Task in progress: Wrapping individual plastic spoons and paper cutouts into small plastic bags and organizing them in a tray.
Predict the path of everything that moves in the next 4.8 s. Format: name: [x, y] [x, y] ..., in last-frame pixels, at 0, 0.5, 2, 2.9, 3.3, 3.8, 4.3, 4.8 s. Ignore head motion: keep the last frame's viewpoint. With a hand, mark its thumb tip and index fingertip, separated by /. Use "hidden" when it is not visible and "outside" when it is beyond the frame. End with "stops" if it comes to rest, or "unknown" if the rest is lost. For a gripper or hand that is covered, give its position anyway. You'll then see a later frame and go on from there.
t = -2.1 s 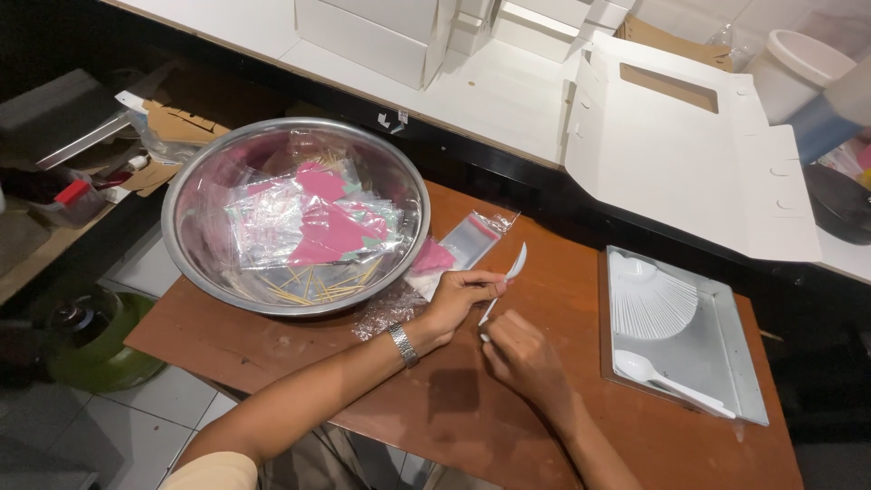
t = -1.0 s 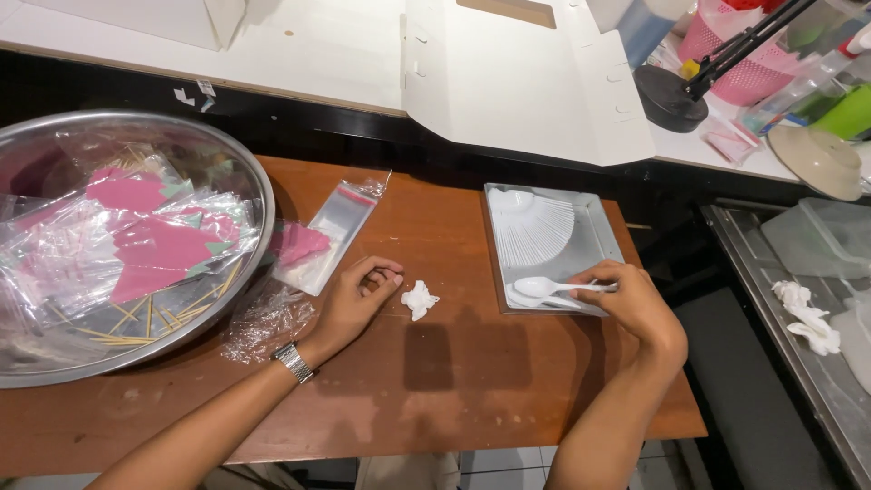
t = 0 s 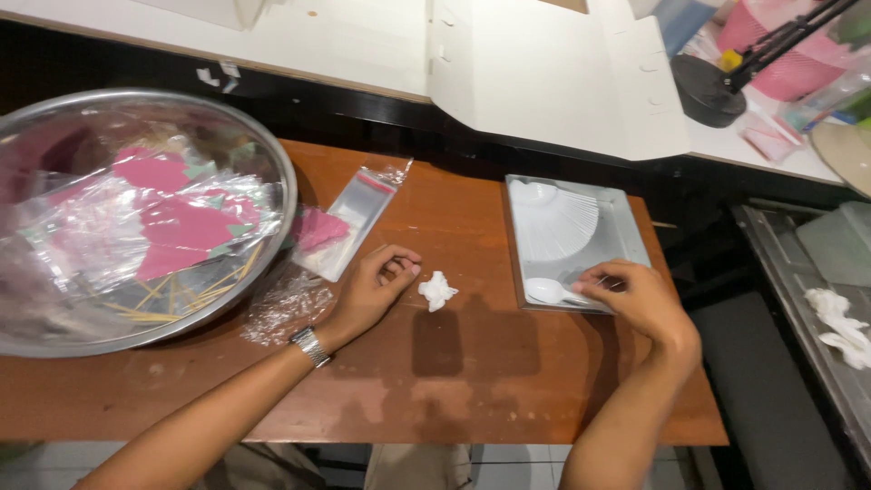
small stack of white plastic spoons: [562, 299] [562, 299] [562, 299] [562, 299] [562, 299] [562, 299] [562, 299] [575, 288]
pile of clear plastic bags and pink paper cutouts: [157, 220] [157, 220] [195, 255] [183, 234] [166, 240] stops
left hand: [414, 270]/[418, 260] [278, 229]/[257, 225] [177, 290]/[161, 250] [118, 213]/[107, 216] [327, 262]/[346, 241] [420, 293]/[421, 269] [416, 287]/[420, 274] [414, 285]/[423, 275]
right hand: [577, 290]/[580, 281] [493, 273]/[493, 275] [497, 255]/[505, 270] [501, 251]/[511, 265] [425, 312]/[418, 290] [419, 317]/[420, 283] [564, 306]/[563, 260] [567, 319]/[549, 285]

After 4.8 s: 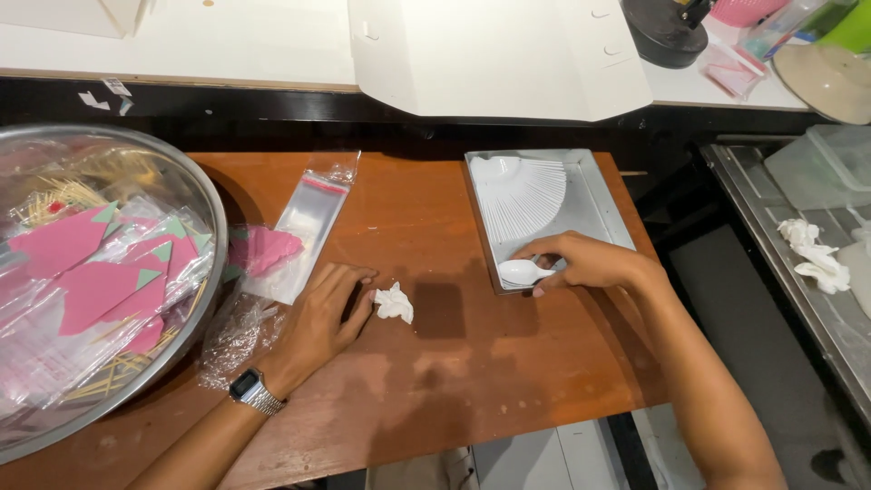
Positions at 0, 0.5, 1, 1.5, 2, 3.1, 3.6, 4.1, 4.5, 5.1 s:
left hand: [370, 291]/[377, 279] [370, 293]/[377, 280] [369, 293]/[374, 279] [369, 294]/[375, 278] [370, 292]/[372, 283] [502, 258]/[501, 250] [516, 265]/[516, 253] [507, 275]/[516, 252] [505, 274]/[514, 253] [511, 269]/[503, 263]
right hand: [537, 299]/[515, 265] [524, 287]/[508, 268] [511, 273]/[508, 262] [519, 279]/[509, 266] [526, 284]/[513, 273] [525, 271]/[518, 265] [530, 252]/[522, 259] [528, 256]/[526, 267] [533, 278]/[527, 266] [559, 253]/[541, 240]

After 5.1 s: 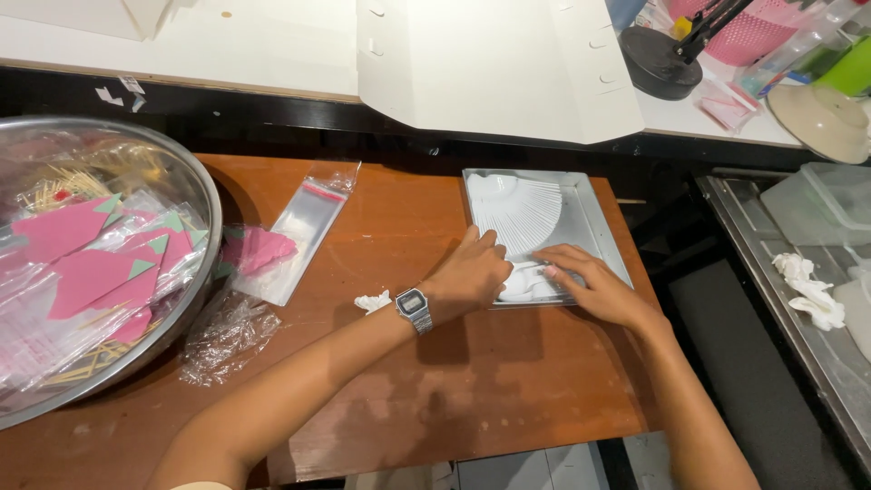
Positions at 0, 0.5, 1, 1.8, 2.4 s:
small stack of white plastic spoons: [532, 280] [544, 275] [534, 277] [534, 279] [527, 310]
left hand: [501, 284]/[493, 278] [506, 284]/[506, 274] [492, 269]/[486, 268] [498, 276]/[490, 278] [413, 297]/[398, 290]
right hand: [548, 270]/[531, 258] [570, 259]/[555, 247] [555, 245]/[536, 239] [558, 253]/[529, 250] [536, 330]/[541, 256]

